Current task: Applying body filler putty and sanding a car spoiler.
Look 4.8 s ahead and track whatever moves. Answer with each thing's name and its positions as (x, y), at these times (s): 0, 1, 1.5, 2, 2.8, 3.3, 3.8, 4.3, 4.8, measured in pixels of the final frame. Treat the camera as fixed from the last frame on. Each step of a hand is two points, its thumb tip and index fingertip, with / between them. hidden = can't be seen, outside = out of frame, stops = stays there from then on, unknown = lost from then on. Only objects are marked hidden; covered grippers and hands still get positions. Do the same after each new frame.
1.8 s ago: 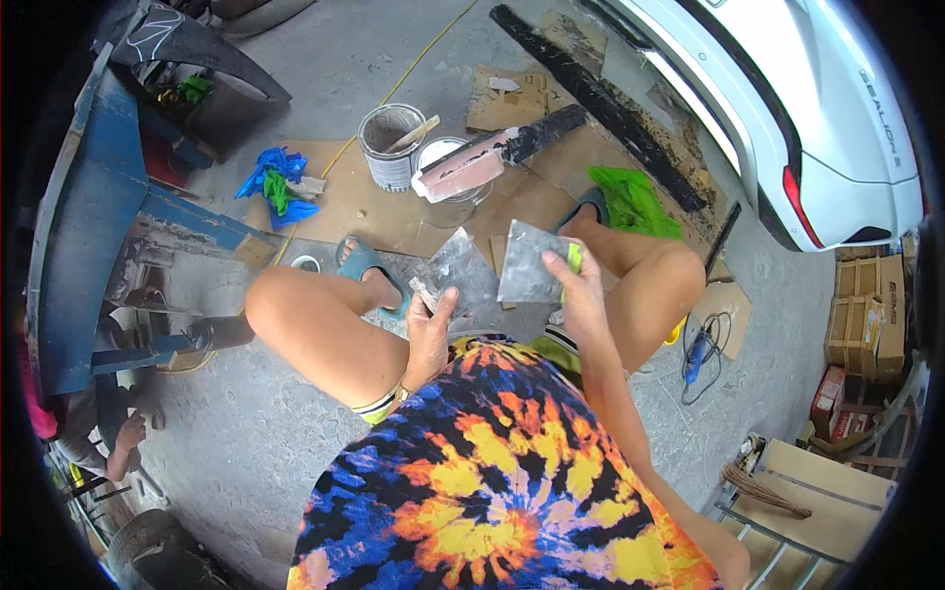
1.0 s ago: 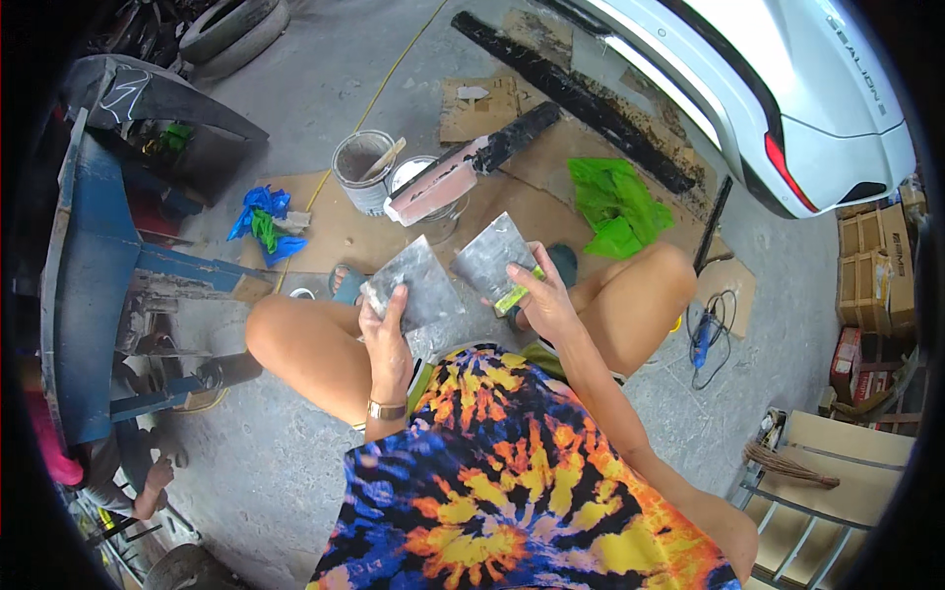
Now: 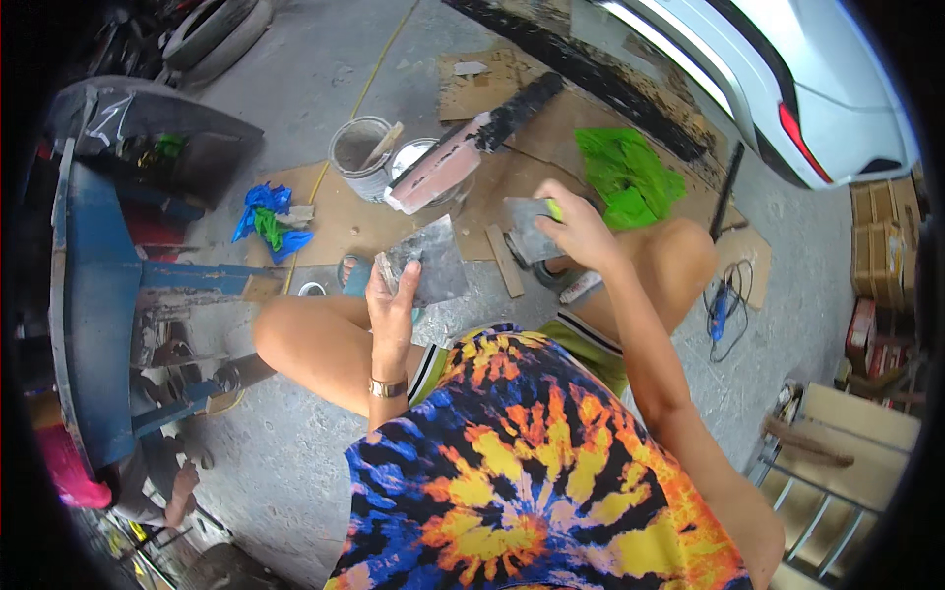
metal putty scraper with crusted wooden grip: (424, 263) (288, 171) (322, 213) hidden hidden hidden hidden (351, 230) (294, 167)
metal putty scraper with green grip: (533, 229) (481, 227) (441, 177) (411, 140) (407, 137) (404, 154) (419, 139) (462, 97) (522, 173)
wooden stirring stick: (381, 146) (381, 146) (381, 146) (357, 140) (356, 126) (359, 138) (360, 140) (367, 103) (418, 90)
left hand: (414, 266)/(405, 249) (281, 182)/(266, 168) (315, 221)/(323, 182) (347, 232)/(360, 189) (349, 234)/(360, 189) (346, 235)/(359, 189) (344, 235)/(357, 190) (337, 235)/(347, 195) (272, 173)/(270, 163)
right hand: (531, 231)/(535, 211) (497, 219)/(487, 204) (398, 132)/(394, 120) (371, 138)/(368, 139) (375, 122)/(383, 121) (366, 136)/(381, 136) (376, 137)/(385, 139) (406, 88)/(406, 89) (583, 119)/(555, 100)

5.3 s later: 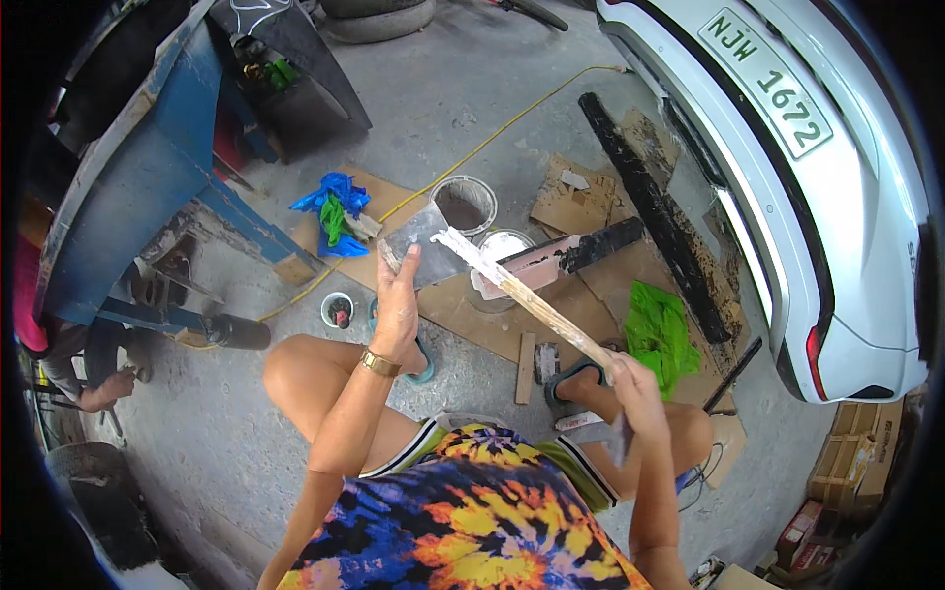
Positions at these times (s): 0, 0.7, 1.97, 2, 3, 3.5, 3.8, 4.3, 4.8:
metal putty scraper with crusted wooden grip: (424, 248) (406, 246) (416, 262) (411, 260) (413, 279) (459, 345) (477, 350) (453, 339) (464, 344)
metal putty scraper with green grip: (619, 438) (548, 450) (555, 382) (557, 369) (526, 468) (604, 394) (550, 349) (520, 398) (513, 360)
wooden stirring stick: (524, 296) (485, 301) (497, 266) (501, 257) (487, 212) stops
left hand: (412, 248)/(398, 231) (407, 262)/(394, 242) (411, 272)/(404, 255) (406, 270)/(397, 253) (391, 275)/(396, 263) (433, 332)/(445, 322) (463, 340)/(461, 333) (435, 332)/(436, 327) (453, 341)/(449, 323)
right hand: (611, 370)/(601, 354) (552, 380)/(546, 363) (551, 311)/(547, 315) (555, 295)/(552, 301) (545, 429)/(535, 439) (618, 396)/(604, 374) (563, 378)/(548, 346) (536, 412)/(507, 392) (513, 393)/(498, 361)

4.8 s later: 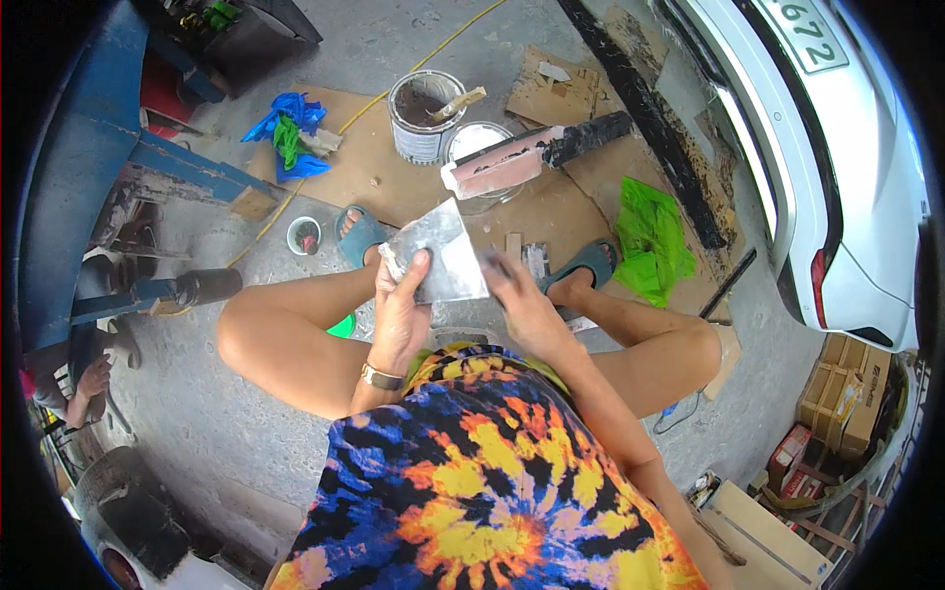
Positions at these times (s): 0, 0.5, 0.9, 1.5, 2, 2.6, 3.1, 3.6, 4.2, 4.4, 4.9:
metal putty scraper with crusted wooden grip: (439, 255) (425, 271) (295, 72) (302, 96) (305, 94) (291, 99) (269, 98) (258, 99) (340, 110) (343, 105) (346, 103)
metal putty scraper with green grip: (499, 268) (427, 184) (289, 7) (306, 38) (307, 35) (289, 38) (269, 38) (233, 52) (316, 99) (319, 92) (324, 87)
wooden stirring stick: (456, 105) (456, 105) (454, 108) (430, 100) (434, 106) (439, 123) (428, 145) (416, 113) (414, 127) (408, 129) (416, 135)
left hand: (425, 253)/(420, 232) (405, 270)/(403, 243) (266, 77)/(267, 77) (277, 95)/(270, 89) (272, 100)/(265, 91) (258, 109)/(253, 102) (230, 113)/(234, 97) (237, 102)/(233, 113) (334, 102)/(333, 107) (337, 99)/(333, 106) (342, 94)/(345, 103)
right hand: (501, 306)/(481, 271) (486, 176)/(453, 160) (473, 101)/(474, 91) (449, 98)/(451, 97) (448, 111)/(447, 111) (444, 112)/(444, 111) (435, 134)/(445, 136) (435, 109)/(435, 113) (425, 125)/(432, 126) (421, 124)/(426, 125) (433, 121)/(436, 123)

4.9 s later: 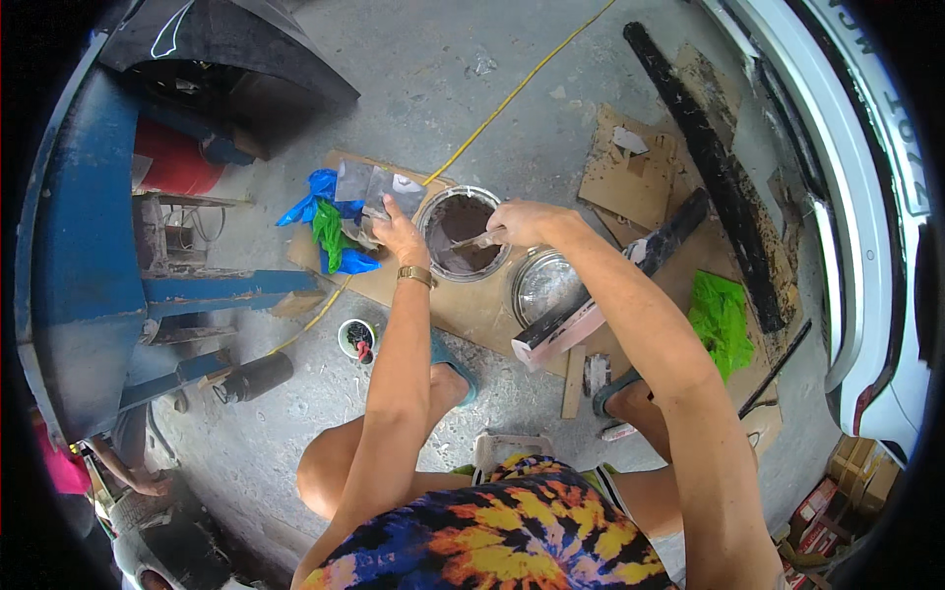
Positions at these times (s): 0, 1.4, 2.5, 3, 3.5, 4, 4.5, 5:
metal putty scraper with crusted wooden grip: (390, 202) (420, 313) (370, 327) (493, 386) (519, 444) (506, 439) (495, 432) (523, 440)
metal putty scraper with green grip: (362, 181) (365, 242) (294, 247) (545, 277) (581, 444) (607, 480) (599, 461) (565, 469)
wooden stirring stick: (474, 240) (571, 321) (491, 244) (446, 204) stops
left hand: (383, 194)/(389, 198) (408, 327)/(401, 289) (340, 349)/(326, 285) (455, 387)/(463, 356) (507, 443)/(505, 429) (479, 439)/(488, 420) (480, 433)/(474, 405) (522, 454)/(511, 419)
right hand: (496, 242)/(499, 238) (634, 467)/(635, 440) (525, 308)/(536, 278) (570, 309)/(549, 290) (584, 468)/(561, 453) (608, 495)/(603, 468) (612, 472)/(599, 435) (557, 486)/(557, 486)

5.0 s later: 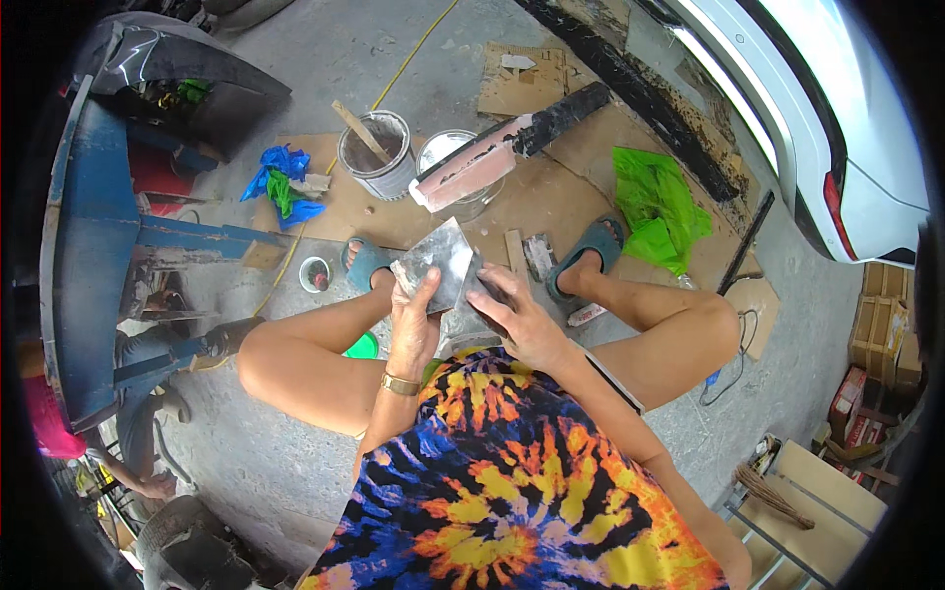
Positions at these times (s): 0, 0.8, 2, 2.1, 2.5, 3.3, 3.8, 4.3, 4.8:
metal putty scraper with crusted wooden grip: (436, 265) (431, 262) (365, 278) (342, 274) (326, 263) (334, 105) (340, 137) (415, 141) (463, 147)
metal putty scraper with green grip: (481, 283) (494, 294) (335, 226) (318, 219) (302, 208) (289, 80) (297, 101) (388, 90) (449, 88)
white hardener tube: (586, 314) (586, 314) (586, 314) (586, 314) (585, 317) (757, 361) (591, 151) (528, 149) (575, 164)
left hand: (433, 273)/(422, 251) (424, 266)/(418, 251) (347, 288)/(342, 271) (324, 279)/(324, 264) (306, 268)/(302, 256) (323, 104)/(331, 100) (331, 129)/(350, 129) (408, 139)/(414, 140) (457, 140)/(461, 147)
right hand: (490, 319)/(469, 291) (500, 304)/(499, 270) (792, 229)/(782, 241) (741, 256)/(735, 249) (658, 247)/(649, 232) (782, 341)/(769, 328) (554, 136)/(538, 112) (514, 150)/(506, 121) (535, 149)/(532, 125)

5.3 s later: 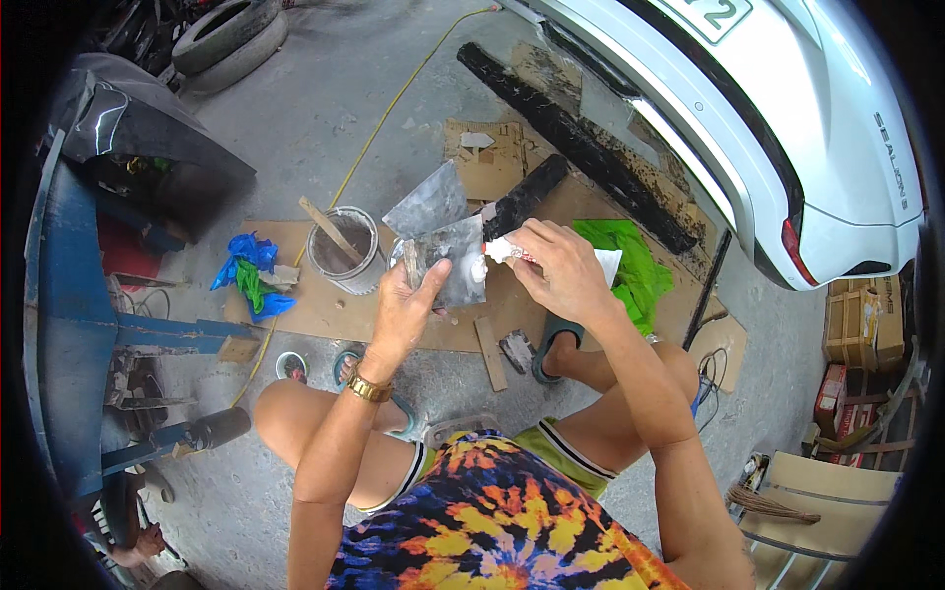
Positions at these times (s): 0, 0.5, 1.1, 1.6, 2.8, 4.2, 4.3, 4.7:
metal putty scraper with crusted wooden grip: (444, 264) (442, 266) (405, 242) (423, 303) (468, 425) (388, 278) (383, 278) (345, 259)
metal putty scraper with green grip: (430, 202) (427, 204) (378, 186) (415, 246) (481, 369) (433, 258) (426, 273) (477, 258)
white hardener tube: (549, 260) (547, 258) (656, 185) hidden hidden hidden hidden hidden
left hand: (446, 260)/(445, 263) (445, 266)/(441, 263) (393, 248)/(384, 232) (422, 307)/(404, 292) (458, 423)/(459, 404) (369, 266)/(377, 266) (368, 268)/(375, 269) (321, 256)/(333, 248)
right hand: (517, 263)/(517, 245) (512, 264)/(511, 250) (641, 210)/(656, 172) (614, 366)/(619, 362) (531, 374)/(488, 360) (467, 275)/(418, 259) (465, 289)/(415, 273) (483, 289)/(449, 254)

